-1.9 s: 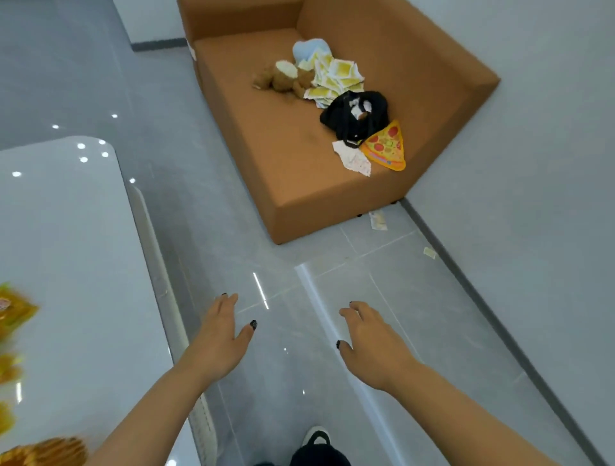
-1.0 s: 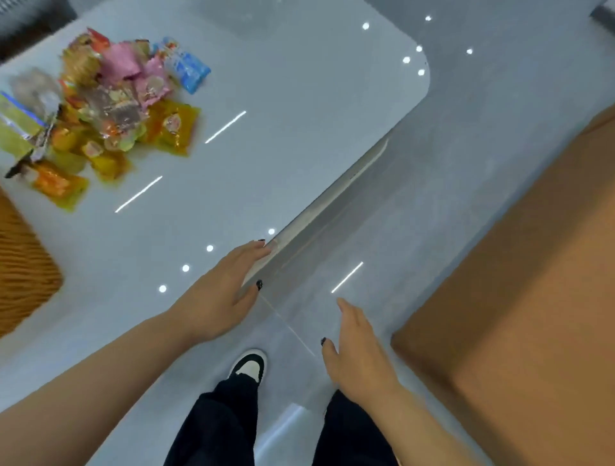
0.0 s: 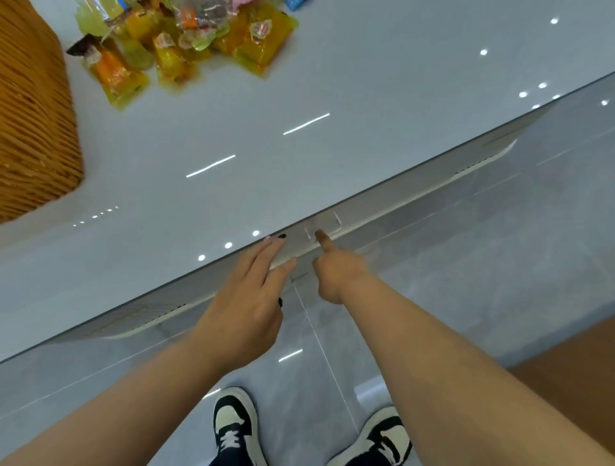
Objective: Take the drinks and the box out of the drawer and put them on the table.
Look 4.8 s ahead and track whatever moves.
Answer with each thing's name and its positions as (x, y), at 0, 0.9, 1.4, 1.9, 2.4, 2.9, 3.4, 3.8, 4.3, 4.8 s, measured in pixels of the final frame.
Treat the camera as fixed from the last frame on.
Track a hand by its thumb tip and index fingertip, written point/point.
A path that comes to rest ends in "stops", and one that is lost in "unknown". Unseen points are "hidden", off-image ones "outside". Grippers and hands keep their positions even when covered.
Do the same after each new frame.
white table drawer: (323, 229) (365, 280) (344, 291) stops
white and brown C2 snack box: hidden (222, 322) (225, 331) (226, 317) (208, 320) (146, 177) (144, 171) (137, 175) stops
small green juice bottle: hidden (332, 295) (355, 301) (350, 297) (272, 286) (206, 76) (164, 82) (184, 82) stops
white oat cookie box: hidden (336, 249) (336, 249) (336, 249) (336, 249) (336, 249) (336, 249) (336, 249) (342, 261) (350, 268)
green snack pouches: hidden (271, 278) (271, 278) (271, 278) (271, 278) (271, 278) (271, 278) (271, 278) (271, 278) (298, 276)
left hand: (266, 304)/(284, 262) (314, 345)/(319, 332) (241, 323)/(229, 295) (271, 331)/(197, 309) (236, 355)/(203, 300) (131, 194)/(135, 134) (163, 187)/(116, 160) (167, 228)/(154, 192) (240, 306)/(254, 289) (288, 264)/(278, 269)
right hand: (332, 278)/(319, 253) (358, 331)/(356, 323) (305, 323)/(285, 298) (302, 325)/(281, 310) (257, 297)/(242, 259) (151, 12)/outside (131, 69)/outside (155, 88)/outside (329, 275)/(371, 233) (350, 279)/(390, 213)

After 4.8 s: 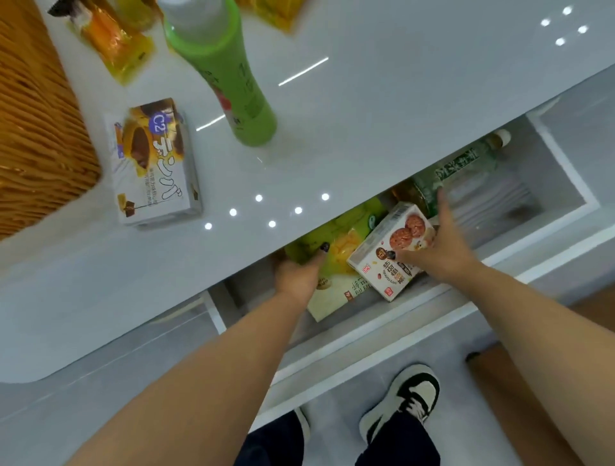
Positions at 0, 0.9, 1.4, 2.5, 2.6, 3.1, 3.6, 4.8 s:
small green juice bottle: (226, 72) (226, 72) (226, 72) (226, 72) (226, 72) (226, 72) (226, 72) (291, 44)
white oat cookie box: (392, 250) (440, 121) (362, 86) stops
green snack pouches: (336, 259) (355, 257) (359, 255) (259, 226) (222, 207) (132, 134) (88, 86) (163, 95)
left hand: (328, 249)/(314, 253) (314, 262)/(302, 269) (340, 273)/(335, 285) (142, 120)/(217, 149) (95, 127)/(134, 132) (179, 176)/(134, 121) (178, 208)/(107, 127) (216, 217)/(165, 159)
right hand: (393, 262)/(435, 189) (471, 111)/(460, 111) (408, 106)/(421, 89) (279, 188)/(210, 104) (210, 162)/(134, 65) (96, 105)/(87, 76) (90, 64)/(82, 23) (322, 112)/(303, 4)

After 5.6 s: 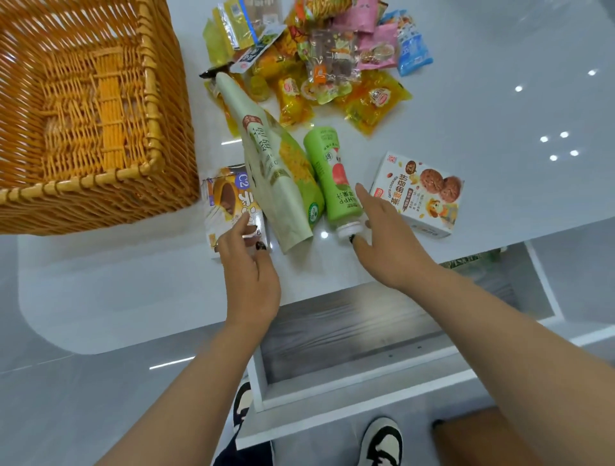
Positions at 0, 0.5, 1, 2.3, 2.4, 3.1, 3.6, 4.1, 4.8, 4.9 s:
white table drawer: (404, 341) (404, 341) (404, 341) (404, 341) (404, 341) (404, 341) (404, 341) (404, 341) (404, 306) (401, 300)
large green tea bottle: (471, 261) (471, 261) (480, 270) (497, 333) (523, 323) (532, 168) (484, 105) (478, 114) stops
left hand: (257, 248)/(248, 214) (333, 302)/(346, 298) (441, 301)/(429, 261) (488, 383)/(445, 311) (518, 379)/(469, 294) (418, 283)/(422, 230) (418, 281)/(416, 223) (420, 299)/(392, 234) (390, 343)/(385, 257) (382, 325)/(384, 255)
right hand: (354, 234)/(359, 180) (401, 294)/(398, 268) (482, 316)/(501, 300) (503, 315)/(495, 309) (533, 310)/(528, 302) (504, 177)/(578, 145) (462, 131)/(513, 104) (451, 381)/(458, 321) (440, 340)/(439, 259) (434, 321)/(441, 247)

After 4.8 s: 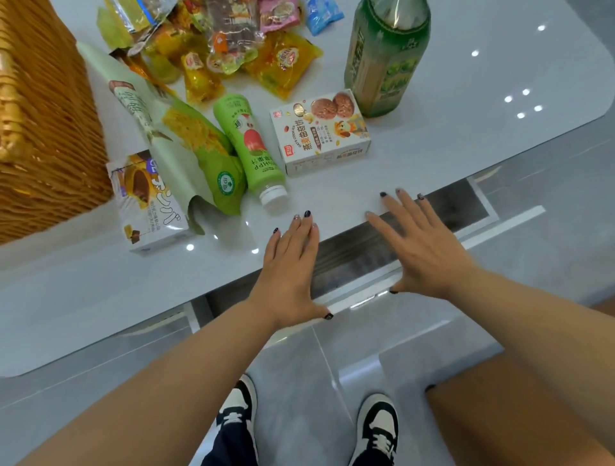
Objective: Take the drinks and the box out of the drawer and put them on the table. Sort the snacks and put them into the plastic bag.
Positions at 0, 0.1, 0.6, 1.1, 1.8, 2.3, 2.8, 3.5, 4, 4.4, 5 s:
white table drawer: (351, 269) (345, 263) (329, 243) (326, 246) (326, 246) hidden hidden hidden hidden hidden hidden
left hand: (336, 308)/(316, 219) (327, 291)/(315, 218) (295, 241)/(310, 231) (287, 271)/(310, 232) (146, 204)/(123, 84) unknown
right hand: (391, 297)/(376, 214) (383, 278)/(376, 200) (378, 232)/(367, 208) (347, 240)/(354, 195) (275, 163)/(281, 92) unknown

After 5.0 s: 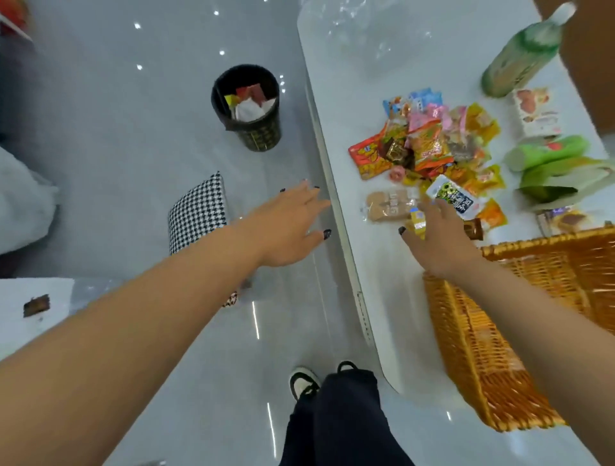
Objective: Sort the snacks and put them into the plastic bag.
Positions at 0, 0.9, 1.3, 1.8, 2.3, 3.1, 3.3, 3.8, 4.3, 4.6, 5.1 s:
red and orange snack packet: (370, 156) (370, 156) (370, 156) (370, 156) (370, 156) (370, 152) (365, 161) (364, 158) (362, 168) stops
clear packet of brown biscuits: (389, 205) (389, 205) (389, 205) (389, 205) (391, 204) (385, 195) (383, 194) (383, 195) (373, 197) (369, 204) (365, 204)
left hand: (325, 229)/(329, 192) (407, 104)/(403, 111) (394, 118)/(421, 115) (365, 162)/(388, 156) (376, 172)/(395, 167) (366, 176)/(386, 169) (365, 169)/(389, 154) (375, 167)/(399, 141) (399, 151)/(423, 128) (384, 162)/(404, 147) (382, 159)/(407, 137)
right hand: (402, 228)/(420, 203) (454, 169)/(477, 167) (411, 170)/(435, 180) (381, 205)/(406, 210) (376, 199)/(399, 200) (366, 188)/(396, 190) (364, 188)/(394, 188) (376, 190)/(404, 189) (350, 190)/(387, 188) (348, 202)/(382, 194) (364, 190)/(395, 187)

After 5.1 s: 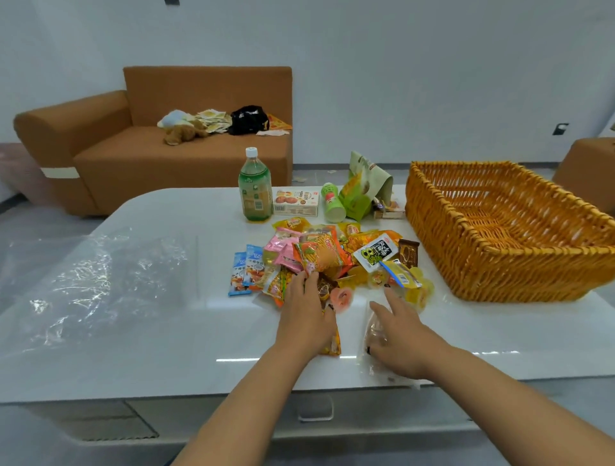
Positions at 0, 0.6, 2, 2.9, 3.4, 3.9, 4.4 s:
red and orange snack packet: (327, 338) (322, 330) (331, 332) (313, 340) stops
clear packet of brown biscuits: (384, 344) (377, 322) (381, 314) stops
clear plastic bag: (106, 286) (106, 286) (106, 286) (99, 282) (194, 222) (325, 273) (324, 299)
left hand: (329, 299)/(313, 264) (332, 332)/(316, 292) (316, 333)/(307, 324) (127, 307)/(118, 262) (193, 272)/(193, 241) (315, 325)/(323, 284) (290, 309)/(267, 279)
right hand: (369, 335)/(369, 294) (375, 346)/(374, 301) (356, 348)/(348, 323) (325, 326)/(325, 306) (328, 323)/(336, 288) (398, 240)/(390, 241) (387, 285)/(377, 263)

